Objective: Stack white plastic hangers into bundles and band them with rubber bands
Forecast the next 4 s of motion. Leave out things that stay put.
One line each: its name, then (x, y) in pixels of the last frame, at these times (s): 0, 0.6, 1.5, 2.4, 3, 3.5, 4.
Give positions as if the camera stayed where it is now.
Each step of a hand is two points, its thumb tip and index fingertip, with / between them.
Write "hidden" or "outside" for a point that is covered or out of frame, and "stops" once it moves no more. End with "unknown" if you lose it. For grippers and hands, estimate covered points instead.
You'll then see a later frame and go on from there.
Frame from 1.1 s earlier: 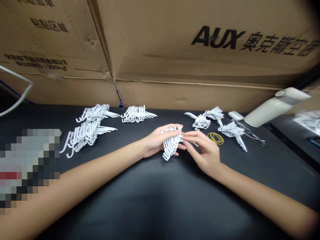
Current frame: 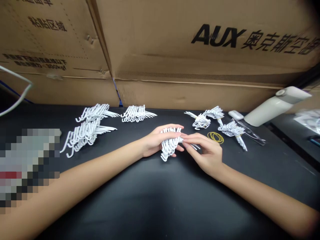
yellow rubber band: hidden hidden (218, 137) (206, 135) (182, 136) hidden hidden
left hand: (183, 136)/(185, 128) (180, 130)/(181, 125) (180, 129)/(181, 125) (180, 130)/(182, 125) (180, 131)/(182, 125) (175, 128)/(177, 124) (182, 134)/(181, 127)
right hand: (186, 146)/(182, 143) (219, 132)/(218, 132) (220, 134)/(221, 136) (208, 129)/(207, 127) (185, 149)/(181, 132) (176, 145)/(180, 135) (177, 144)/(177, 134)

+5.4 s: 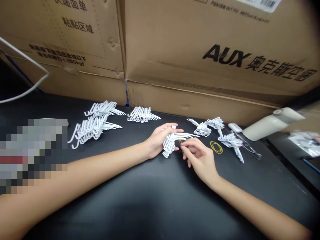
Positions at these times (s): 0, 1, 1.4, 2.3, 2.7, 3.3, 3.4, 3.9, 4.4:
bundle of white plastic hangers: (171, 141) (171, 141) (170, 140) (170, 140) (168, 141) (172, 148) (175, 149) (177, 146) (182, 145)
yellow rubber band: (181, 142) (180, 143) (179, 143) (176, 144) (180, 147) (183, 149) (185, 147) (189, 142) (191, 142)
left hand: (178, 130)/(179, 125) (177, 131)/(178, 126) (175, 131)/(176, 125) (177, 130)/(177, 124) (177, 131)/(177, 125) (185, 144)/(187, 135) (188, 147)/(188, 136) (189, 148)/(183, 134) (192, 145)/(195, 142)
right hand: (183, 149)/(181, 149) (186, 153)/(182, 151) (183, 155)/(181, 153) (182, 153)/(181, 154) (193, 148)/(191, 147) (192, 139)/(191, 142) (190, 138)/(190, 142) (194, 136)/(193, 139) (196, 132)/(196, 137)

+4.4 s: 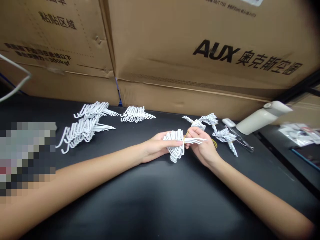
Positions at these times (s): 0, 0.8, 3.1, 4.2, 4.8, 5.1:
bundle of white plastic hangers: (175, 143) (175, 144) (183, 154) (182, 144) (181, 143) (181, 141)
left hand: (185, 143)/(188, 139) (187, 150)/(184, 138) unknown
right hand: (189, 129)/(190, 134) (190, 129)/(186, 131) (190, 166)/(173, 146) (191, 149)/(192, 149) (192, 150)/(191, 149) (196, 143)/(197, 137)

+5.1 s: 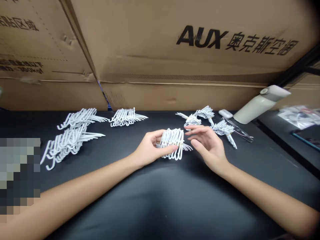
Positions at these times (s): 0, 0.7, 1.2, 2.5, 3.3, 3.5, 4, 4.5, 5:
bundle of white plastic hangers: (173, 143) (185, 157) (185, 172) (187, 171) (187, 166) (188, 159) (183, 157) (175, 158) (179, 160)
yellow rubber band: hidden hidden hidden hidden (189, 168) (189, 161) hidden hidden hidden
left hand: (179, 150)/(176, 141) (177, 154)/(178, 149) (179, 165)/(176, 169) (188, 173)/(185, 178) (184, 166)/(183, 172) (184, 162)/(182, 166) (176, 158)/(172, 156) (166, 157)/(166, 160) (175, 161)/(178, 158)
right hand: (189, 143)/(189, 136) (186, 143)/(178, 143) (179, 160)/(174, 154) (181, 156)/(177, 151) (187, 151)/(184, 146) (194, 148)/(190, 141) (184, 166)/(183, 164) (181, 171)/(180, 156) (184, 161)/(183, 162)

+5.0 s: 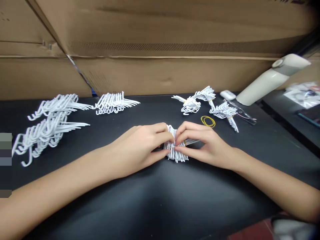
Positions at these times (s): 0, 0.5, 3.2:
left hand: (168, 150)/(172, 147) (170, 149)/(168, 153) unknown

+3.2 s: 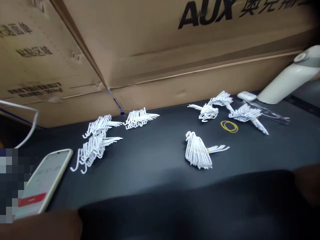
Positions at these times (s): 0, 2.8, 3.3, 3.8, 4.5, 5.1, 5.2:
bundle of white plastic hangers: (198, 151) (198, 151) (198, 151) (198, 151) (196, 145) (197, 139) (196, 139)

